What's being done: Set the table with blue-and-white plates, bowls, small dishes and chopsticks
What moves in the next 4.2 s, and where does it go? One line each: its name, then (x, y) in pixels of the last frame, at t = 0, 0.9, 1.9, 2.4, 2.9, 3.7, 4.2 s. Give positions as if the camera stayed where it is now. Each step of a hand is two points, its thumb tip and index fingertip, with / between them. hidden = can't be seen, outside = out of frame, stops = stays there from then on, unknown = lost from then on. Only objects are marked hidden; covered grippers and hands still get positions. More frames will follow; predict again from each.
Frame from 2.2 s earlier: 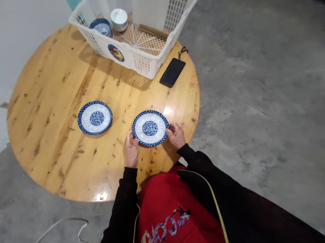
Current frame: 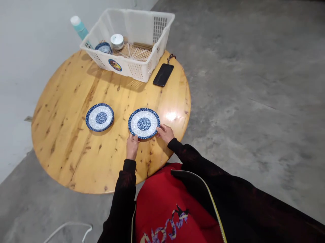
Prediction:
left hand: (138, 133)/(138, 135) (134, 161)/(134, 160) (120, 198)/(122, 191) (106, 214)/(112, 204) (99, 197)/(104, 190) (102, 171)/(106, 168) (100, 171)/(104, 168)
right hand: (156, 127)/(157, 130) (190, 133)/(189, 133) (146, 168)/(146, 167) (138, 186)/(138, 184) (147, 138)/(149, 141) (149, 133)/(150, 133) (149, 133)/(150, 132)

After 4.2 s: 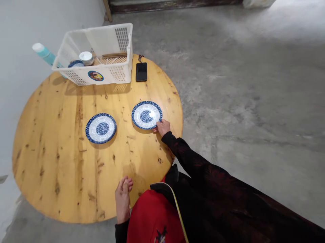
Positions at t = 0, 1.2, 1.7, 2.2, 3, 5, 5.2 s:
blue-and-white plate: (101, 128) (106, 131) (105, 131) (103, 143) (112, 176) (115, 170) (113, 170)
right hand: (154, 124)/(154, 123) (118, 129)/(119, 125) (116, 130)/(116, 127) (118, 143)/(119, 141) (126, 182)/(127, 177) (128, 177)/(132, 172) (139, 180)/(143, 175)

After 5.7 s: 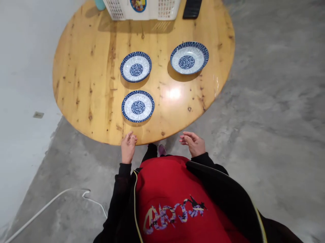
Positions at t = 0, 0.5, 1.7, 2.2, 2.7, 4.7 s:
blue-and-white plate: (136, 68) (136, 68) (136, 68) (136, 68) (136, 71) (113, 50)
left hand: (134, 135)/(133, 133) (137, 158)/(136, 153) (86, 166)/(92, 160) (85, 142)/(91, 140) (88, 121)/(93, 121) (94, 62)/(92, 47)
right hand: (182, 134)/(183, 134) (178, 145)/(176, 142) (118, 161)/(117, 159) (131, 106)/(134, 105) (145, 76)/(148, 79) (120, 66)/(126, 62)

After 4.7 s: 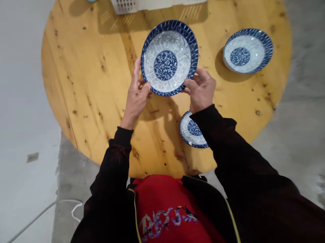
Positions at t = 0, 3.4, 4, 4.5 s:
blue-and-white plate: (169, 59) (116, 123) stops
left hand: (150, 84)/(138, 61) (102, 126)/(106, 121) (95, 127)/(97, 121) (90, 140)/(95, 132)
right hand: (182, 80)/(184, 72) (128, 136)/(132, 131) (142, 157)/(146, 153) (137, 168)/(139, 164)

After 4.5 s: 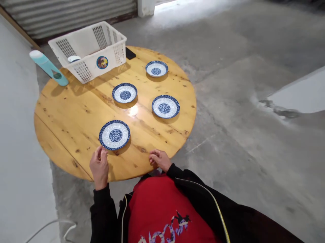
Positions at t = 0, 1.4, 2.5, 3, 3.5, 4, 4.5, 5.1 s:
left hand: (105, 150)/(105, 147) (141, 190)/(137, 183) (72, 221)/(76, 209) (92, 170)/(96, 163) (103, 141)/(105, 142) (105, 140)/(105, 142) (104, 141)/(105, 144) (103, 142)/(105, 145)
right hand: (151, 157)/(150, 155) (177, 174)/(175, 172) (121, 205)/(121, 201) (125, 160)/(131, 158) (120, 145)/(123, 146) (122, 144)/(125, 145) (123, 145)/(125, 147) (123, 145)/(126, 148)

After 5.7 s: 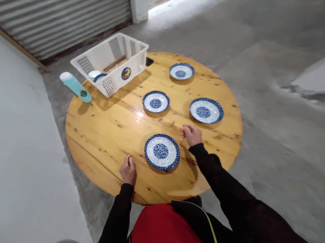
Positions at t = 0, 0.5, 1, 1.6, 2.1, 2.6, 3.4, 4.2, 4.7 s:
blue-and-white plate: (156, 102) (145, 112) (132, 122) (107, 133) (108, 131) (107, 129) (106, 126) (105, 126) (104, 124)
left hand: (131, 158)/(132, 156) (134, 162)/(135, 159) (131, 162)/(133, 159) (98, 142)/(100, 140) (99, 140)/(100, 138) (97, 137)/(98, 136) (97, 135)/(98, 137) (96, 136)/(97, 137) (94, 136)/(96, 136)

